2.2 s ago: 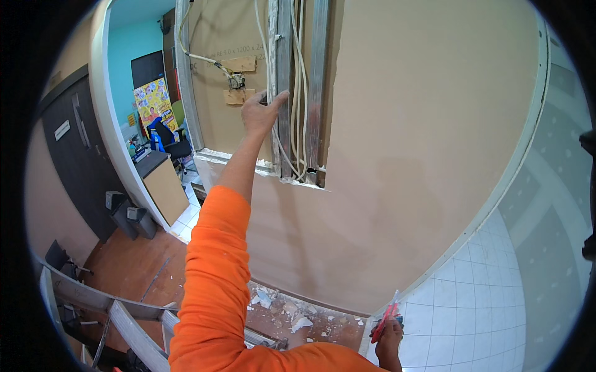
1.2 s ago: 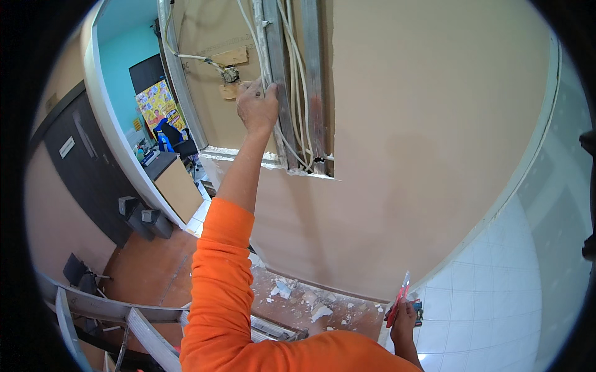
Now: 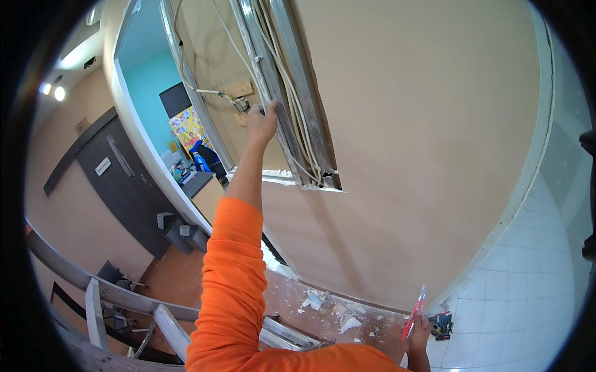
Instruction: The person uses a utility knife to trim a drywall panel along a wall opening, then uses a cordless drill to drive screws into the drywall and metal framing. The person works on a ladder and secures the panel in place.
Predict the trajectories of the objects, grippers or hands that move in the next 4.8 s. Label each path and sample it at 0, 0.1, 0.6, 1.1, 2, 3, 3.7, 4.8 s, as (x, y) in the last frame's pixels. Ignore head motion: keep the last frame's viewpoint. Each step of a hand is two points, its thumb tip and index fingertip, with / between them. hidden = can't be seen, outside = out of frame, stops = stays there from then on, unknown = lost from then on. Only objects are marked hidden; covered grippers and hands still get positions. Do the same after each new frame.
red utility knife: (415, 312) (415, 311) (421, 313) (427, 311) (422, 296) (433, 291) (408, 264) (378, 243)
left hand: (273, 102)/(266, 111) (273, 102)/(266, 111) (270, 108)/(263, 105) (267, 110)/(261, 109) (268, 144)/(253, 136) (289, 109)/(285, 96) (285, 94)/(284, 91) (312, 123)/(297, 104)
right hand: (419, 311)/(412, 318) (419, 310)/(413, 316) (426, 311)/(419, 318) (432, 308)/(425, 315) (422, 301)/(420, 294) (436, 292)/(430, 294) (407, 268)/(407, 265) (378, 246)/(379, 244)

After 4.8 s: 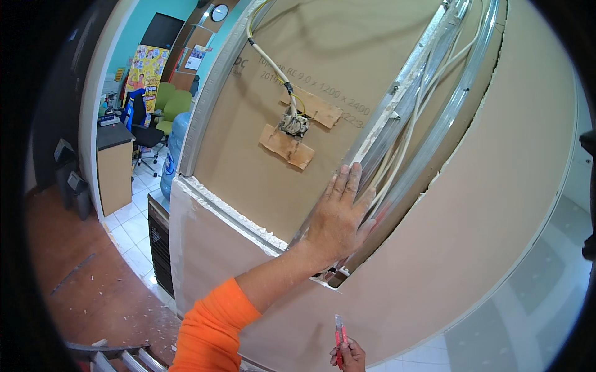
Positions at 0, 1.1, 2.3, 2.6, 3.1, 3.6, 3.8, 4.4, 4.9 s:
red utility knife: (340, 339) (341, 345) (343, 348) (340, 346) (340, 350) (341, 357) (342, 357) (348, 354) (359, 358)
left hand: (373, 221)/(371, 189) (374, 237)/(366, 203) (310, 222)/(304, 203) (319, 221)/(310, 199) (342, 194)/(313, 186) (344, 165)/(312, 165) (340, 154)/(308, 173) (341, 157)/(313, 167) (324, 159)/(307, 157)
right hand: (344, 342)/(337, 338) (344, 348)/(338, 342) (346, 351)/(341, 345) (343, 350)/(338, 344) (343, 356)/(337, 350) (346, 361)/(338, 356) (346, 360)/(339, 356) (351, 358)/(345, 354) (363, 366)/(355, 364)

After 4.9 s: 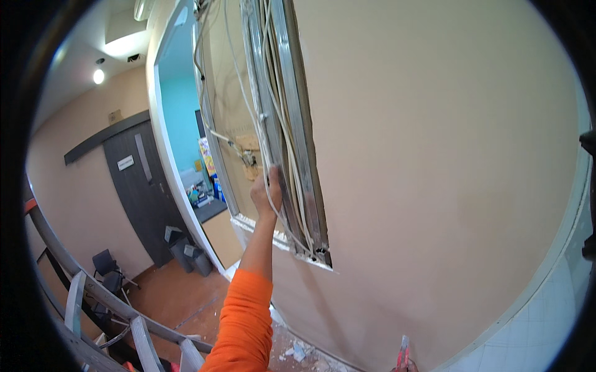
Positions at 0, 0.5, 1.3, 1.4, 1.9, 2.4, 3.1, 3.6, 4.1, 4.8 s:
red utility knife: (403, 354) (407, 350) (410, 344) (411, 345) (409, 360) (412, 365) (377, 341) (359, 328) (345, 324) (364, 347)
left hand: (273, 168)/(274, 171) (273, 176)/(270, 171) (279, 173)/(270, 169) (280, 174)/(271, 169) (284, 174)/(274, 175) (257, 177)/(266, 179) (264, 235)/(261, 229) (288, 244)/(283, 234) (296, 220)/(289, 208) (279, 217)/(278, 210)
right hand: (404, 364)/(398, 361) (405, 363)/(403, 357) (408, 364)/(404, 363) (409, 364)/(404, 364) (410, 367)/(405, 362) (412, 369)/(409, 364) (377, 346)/(377, 341) (359, 331)/(360, 329) (343, 327)/(345, 324) (364, 353)/(362, 352)

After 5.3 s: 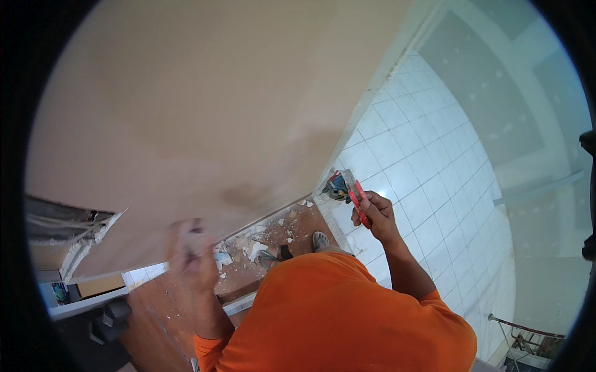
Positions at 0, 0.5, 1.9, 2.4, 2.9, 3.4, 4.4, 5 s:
red utility knife: (358, 199) (314, 226) (341, 218) (328, 219) (339, 242) (343, 210) (333, 200) (326, 190)
blue cordless drill: (336, 186) (336, 186) (336, 186) (336, 186) (336, 186) (336, 186) (345, 181) (384, 183)
left hand: (207, 238)/(195, 223) (321, 233)/(325, 240) (354, 221)/(337, 215) (336, 223)/(326, 222) (345, 247)/(335, 254) (346, 217)/(340, 224) (337, 205)/(331, 210) (369, 197)/(360, 205)
right hand: (363, 200)/(354, 201) (327, 235)/(318, 215) (383, 177)/(374, 177) (368, 179)/(365, 180) (378, 186)/(375, 188) (368, 197)/(370, 193) (352, 194)/(353, 189) (387, 201)/(388, 198)

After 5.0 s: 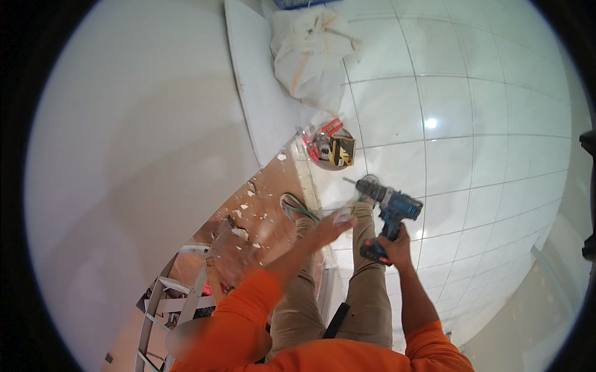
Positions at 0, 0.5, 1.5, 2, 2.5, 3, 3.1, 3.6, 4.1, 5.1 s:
blue cordless drill: (391, 209) (334, 319) (167, 354) (130, 326) (102, 299) (85, 299) (81, 303) (77, 326) (87, 339) (95, 336)
left hand: (351, 215)/(342, 205) (281, 283)/(300, 282) (136, 353)/(142, 343) (117, 330)/(128, 319) (125, 303)/(131, 291) (90, 287)/(88, 273) (84, 289)/(80, 276) (78, 308)/(71, 302) (63, 298)/(65, 294) (54, 290)/(54, 294)
right hand: (380, 236)/(387, 228) (334, 335)/(338, 310) (178, 354)/(170, 347) (145, 333)/(142, 325) (113, 311)/(110, 306) (92, 318)/(85, 304) (90, 318)/(80, 304) (85, 326)/(74, 319) (89, 329)/(83, 328) (96, 327)/(92, 326)

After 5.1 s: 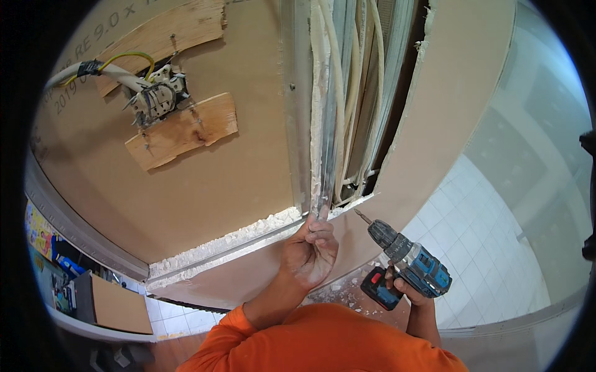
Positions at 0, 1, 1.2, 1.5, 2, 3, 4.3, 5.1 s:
blue cordless drill: (413, 263) (394, 275) (399, 269) (405, 264) (409, 250) (425, 228) (423, 206) (427, 210)
left hand: (312, 215)/(318, 211) (331, 264)/(340, 267) (327, 257)/(341, 252) (332, 242)/(342, 220) (327, 227)/(332, 205) (340, 229)/(340, 206) (337, 230)/(337, 205) (338, 226)/(337, 202)
right hand: (393, 281)/(396, 265) (368, 292)/(377, 275) (373, 286)/(379, 266) (383, 283)/(384, 259) (389, 275)/(387, 252) (410, 254)/(412, 230) (419, 233)/(410, 219) (418, 238)/(411, 219)

